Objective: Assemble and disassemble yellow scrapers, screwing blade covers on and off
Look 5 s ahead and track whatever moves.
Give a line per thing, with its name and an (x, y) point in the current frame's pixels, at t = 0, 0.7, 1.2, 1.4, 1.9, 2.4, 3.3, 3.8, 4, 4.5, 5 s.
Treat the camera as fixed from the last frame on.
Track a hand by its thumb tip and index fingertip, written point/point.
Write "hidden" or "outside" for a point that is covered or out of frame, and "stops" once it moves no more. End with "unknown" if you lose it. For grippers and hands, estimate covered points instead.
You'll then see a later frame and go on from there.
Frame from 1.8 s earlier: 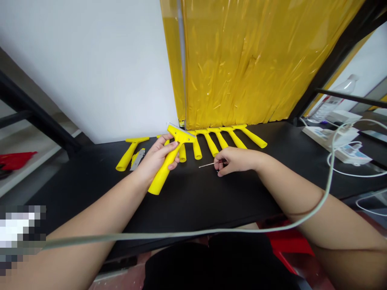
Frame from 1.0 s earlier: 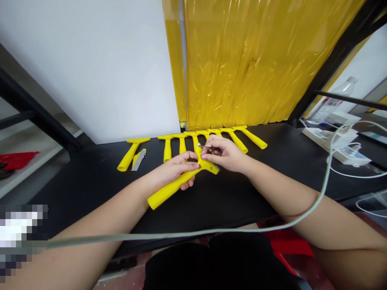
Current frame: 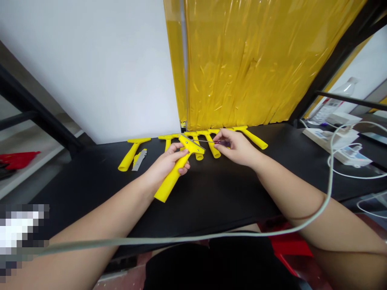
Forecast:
right hand: (215, 147)/(217, 145) (213, 150)/(214, 149) (216, 146)/(212, 146) (218, 143)/(211, 144) (222, 143)/(210, 142) (221, 142)/(211, 141) (221, 140)/(217, 137) (209, 148)/(213, 148) (210, 141)/(212, 155) (210, 144)/(210, 148) (209, 150)/(213, 147)

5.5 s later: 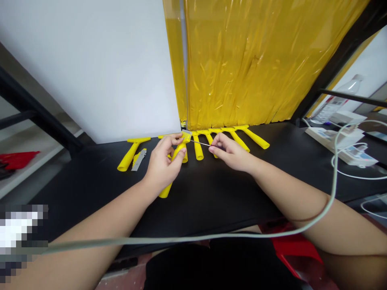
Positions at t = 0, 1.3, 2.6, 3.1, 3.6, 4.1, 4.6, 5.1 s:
yellow scraper: (174, 163) (174, 156) (154, 150) (155, 154) (156, 149) stops
small screwdriver: (209, 146) (210, 147) (208, 147) (207, 150) (200, 156) (199, 160) (201, 155) (219, 138)
left hand: (186, 152)/(182, 147) (183, 152)/(176, 147) (155, 146)/(153, 136) (160, 145)/(164, 142) (168, 150)/(169, 143) (162, 154)/(172, 145) (166, 149)/(172, 147) (173, 159)/(173, 148)
right hand: (208, 149)/(214, 149) (208, 146)/(216, 157) (210, 151)/(207, 153) (209, 156)/(208, 157) (203, 157)/(195, 158) (201, 160)/(189, 161) (204, 157)/(195, 158) (220, 140)/(215, 143)

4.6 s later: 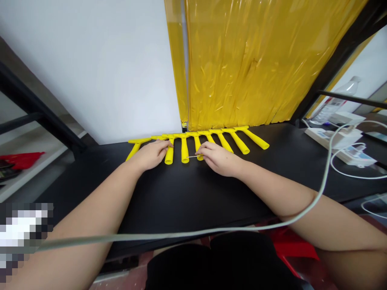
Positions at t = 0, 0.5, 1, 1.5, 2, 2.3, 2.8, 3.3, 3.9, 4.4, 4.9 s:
yellow scraper: (132, 152) (132, 152) (132, 152) (132, 152) (131, 152) (124, 138) (191, 152) (219, 144) (239, 134) stops
small screwdriver: (202, 155) (220, 139) (244, 120) (258, 122) (254, 123) (254, 123) (214, 142) (224, 131) (241, 122) (243, 120) (241, 122)
left hand: (167, 150)/(173, 147) (174, 159)/(175, 149) (174, 159)/(174, 149) (161, 143)/(163, 139) (140, 151)/(136, 144) (130, 143)/(125, 135) (192, 151)/(188, 147) (157, 135)/(160, 136) (151, 154)/(155, 146) (140, 190)/(148, 176) (194, 193)/(208, 189)
right hand: (204, 157)/(196, 158) (221, 140)/(215, 143) (242, 125)/(237, 126) (257, 128)/(253, 127) (253, 130)/(249, 129) (253, 129)/(249, 127) (206, 149)/(207, 148) (214, 136)/(219, 140) (232, 125)/(239, 131) (234, 123)/(241, 129) (232, 125)/(238, 130)

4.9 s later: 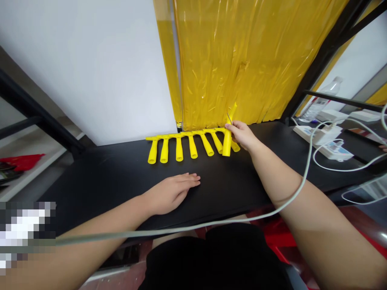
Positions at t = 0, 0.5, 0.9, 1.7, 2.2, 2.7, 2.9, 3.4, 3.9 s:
yellow scraper: (229, 133) (224, 135) (207, 144) (181, 146) (175, 147) (171, 147) stops
small screwdriver: (231, 122) (225, 125) (213, 131) (225, 156) (232, 170) stops
metal scraper blade: (139, 161) (139, 161) (139, 161) (139, 161) (139, 161) (198, 177) stops
left hand: (187, 189)/(201, 185) (206, 178)/(220, 178) (196, 147)/(192, 150) (186, 160)/(188, 141) (185, 158)/(187, 141) (183, 144)/(188, 142) (182, 144)/(185, 142) (184, 146)/(185, 146) (184, 148)/(187, 148)
right hand: (223, 125)/(228, 130) (217, 128)/(222, 132) (204, 139)/(208, 141) (212, 152)/(215, 154) (216, 161)/(218, 164) (207, 176)/(202, 177) (209, 172)/(204, 174) (205, 179)/(202, 177) (205, 178)/(201, 173)

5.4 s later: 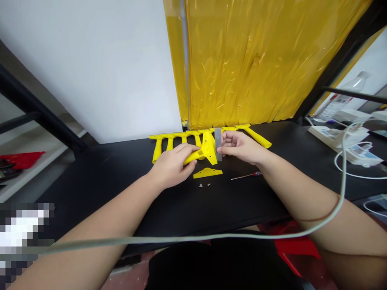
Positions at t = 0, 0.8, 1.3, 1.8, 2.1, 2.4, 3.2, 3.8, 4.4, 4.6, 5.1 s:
yellow scraper: (192, 157) (193, 159) (194, 159) (195, 159) (195, 160) (195, 160) (194, 159) (185, 151) (183, 151) (184, 152) (190, 157)
metal scraper blade: (218, 145) (214, 151) (214, 152) (214, 153) (214, 153) (214, 152) (214, 154) (204, 146) (201, 146) (202, 148) (208, 158)
yellow blade cover: (208, 172) (208, 172) (208, 172) (208, 172) (208, 172) (208, 172) (208, 172) (207, 172) (214, 168) (218, 156) (208, 151)
left hand: (194, 161)/(199, 151) (195, 163)/(200, 153) (195, 163)/(201, 153) (195, 164)/(204, 153) (195, 164)/(204, 154) (194, 162)/(204, 154) (196, 166)/(213, 157) (188, 158)/(200, 150) (187, 157)/(197, 150) (188, 157)/(199, 151) (194, 161)/(203, 157)
right hand: (216, 154)/(220, 146) (213, 154)/(217, 147) (211, 156)/(216, 151) (209, 156)/(214, 154) (209, 157)/(215, 155) (210, 157)/(215, 154) (209, 158)/(215, 156) (212, 169)/(209, 166) (225, 167)/(219, 171) (219, 159)/(219, 158) (208, 154)/(213, 148)

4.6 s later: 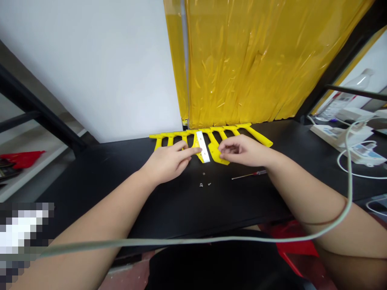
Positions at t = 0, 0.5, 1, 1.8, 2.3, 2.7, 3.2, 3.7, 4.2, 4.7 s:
yellow scraper: (184, 151) (191, 157) (192, 158) (192, 159) (192, 156) (189, 155) (181, 148) (191, 157) (197, 160) (184, 150)
metal scraper blade: (203, 147) (209, 158) (213, 154) (212, 154) (213, 154) (209, 151) (201, 144) (211, 154) (216, 160) (203, 145)
yellow blade cover: (220, 156) (209, 151) (208, 154) (208, 155) (208, 154) (205, 151) (197, 144) (207, 154) (212, 159) (199, 145)
small metal nut: (204, 173) (204, 173) (204, 173) (204, 173) (204, 173) (204, 173) (205, 173) (211, 148) (217, 142) hidden
left hand: (189, 158)/(199, 151) (194, 161)/(203, 157) (194, 162)/(207, 155) (194, 162)/(205, 155) (193, 162)/(205, 159) (192, 160)/(202, 157) (184, 154)/(194, 150) (193, 162)/(202, 160) (197, 166)/(207, 164) (187, 155)/(196, 151)
right hand: (220, 159)/(220, 158) (209, 154)/(214, 148) (207, 162)/(213, 149) (206, 159)/(211, 153) (206, 160)/(212, 154) (209, 153)/(212, 156) (208, 175)/(205, 177) (210, 152)/(212, 150) (208, 153)/(218, 142) (208, 182)/(205, 181)

